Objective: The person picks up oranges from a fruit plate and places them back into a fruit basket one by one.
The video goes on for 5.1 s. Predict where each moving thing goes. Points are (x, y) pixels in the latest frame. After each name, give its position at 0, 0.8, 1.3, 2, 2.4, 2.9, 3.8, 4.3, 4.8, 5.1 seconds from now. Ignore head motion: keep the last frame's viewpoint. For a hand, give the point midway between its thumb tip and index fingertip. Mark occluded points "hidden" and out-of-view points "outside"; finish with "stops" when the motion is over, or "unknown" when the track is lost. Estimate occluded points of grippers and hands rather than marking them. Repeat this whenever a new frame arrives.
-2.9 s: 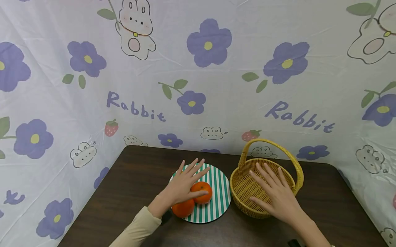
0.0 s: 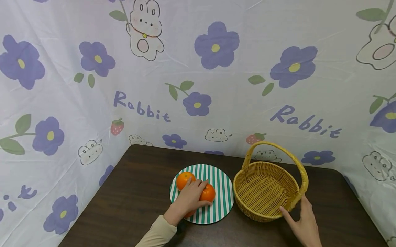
orange: (206, 193) (210, 193) (215, 192) (224, 188) (227, 187) (232, 184) (238, 179) (242, 179) (243, 177) (244, 176)
left hand: (212, 186) (216, 187) (221, 186) (229, 181) (232, 179) (237, 177) (241, 172) (244, 171) (246, 169) (247, 169)

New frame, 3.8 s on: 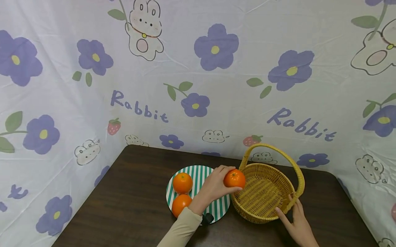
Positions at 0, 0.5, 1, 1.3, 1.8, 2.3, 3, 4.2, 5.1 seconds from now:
orange: (235, 180) (239, 180) (240, 178) (241, 178) (245, 178) (248, 178) (250, 180) (253, 181) (254, 182)
left hand: (238, 173) (241, 173) (243, 171) (244, 171) (247, 172) (250, 172) (252, 173) stops

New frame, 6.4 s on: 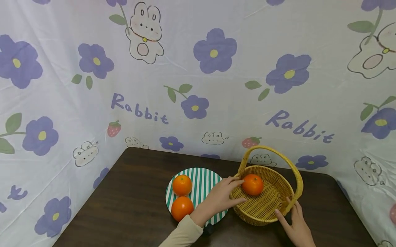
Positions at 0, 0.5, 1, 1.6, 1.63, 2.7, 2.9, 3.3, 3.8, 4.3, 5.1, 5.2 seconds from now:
left hand: (244, 184) (232, 184) (221, 183) (215, 186) (215, 186) (201, 193) (199, 194) (198, 197) (196, 199) (193, 200) (199, 200) (200, 200)

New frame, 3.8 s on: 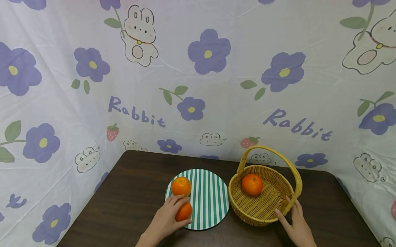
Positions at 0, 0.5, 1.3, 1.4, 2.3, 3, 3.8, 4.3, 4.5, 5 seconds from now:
orange: (181, 211) (181, 210) (187, 210) (189, 210) (200, 204) (206, 200) (212, 197) (216, 194) (219, 194) (225, 193)
left hand: (195, 201) (192, 202) (198, 201) (199, 201) (209, 197) (214, 193) (219, 189) (224, 186) (226, 186) (231, 186)

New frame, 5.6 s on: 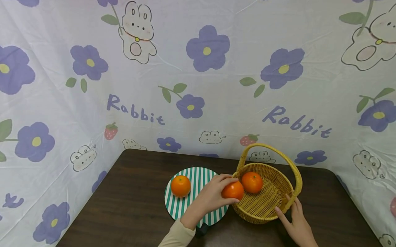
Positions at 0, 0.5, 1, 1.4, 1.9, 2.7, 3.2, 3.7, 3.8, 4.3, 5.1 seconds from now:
orange: (232, 191) (238, 193) (244, 195) (247, 195) (249, 197) (253, 198) (256, 198) (259, 199) (260, 199) (263, 200) (265, 200)
left hand: (238, 184) (243, 186) (249, 187) (252, 187) (253, 189) (257, 190) (259, 190) (263, 192) (263, 192) (266, 194) (268, 194)

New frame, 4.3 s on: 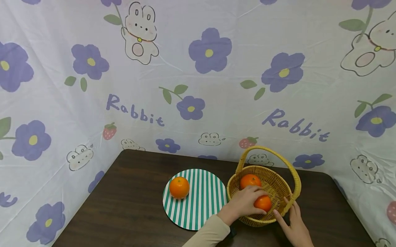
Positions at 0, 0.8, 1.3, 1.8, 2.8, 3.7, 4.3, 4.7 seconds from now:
left hand: (265, 196) (267, 197) (268, 197) (262, 196) (249, 194) (242, 194) (232, 193) (225, 191)

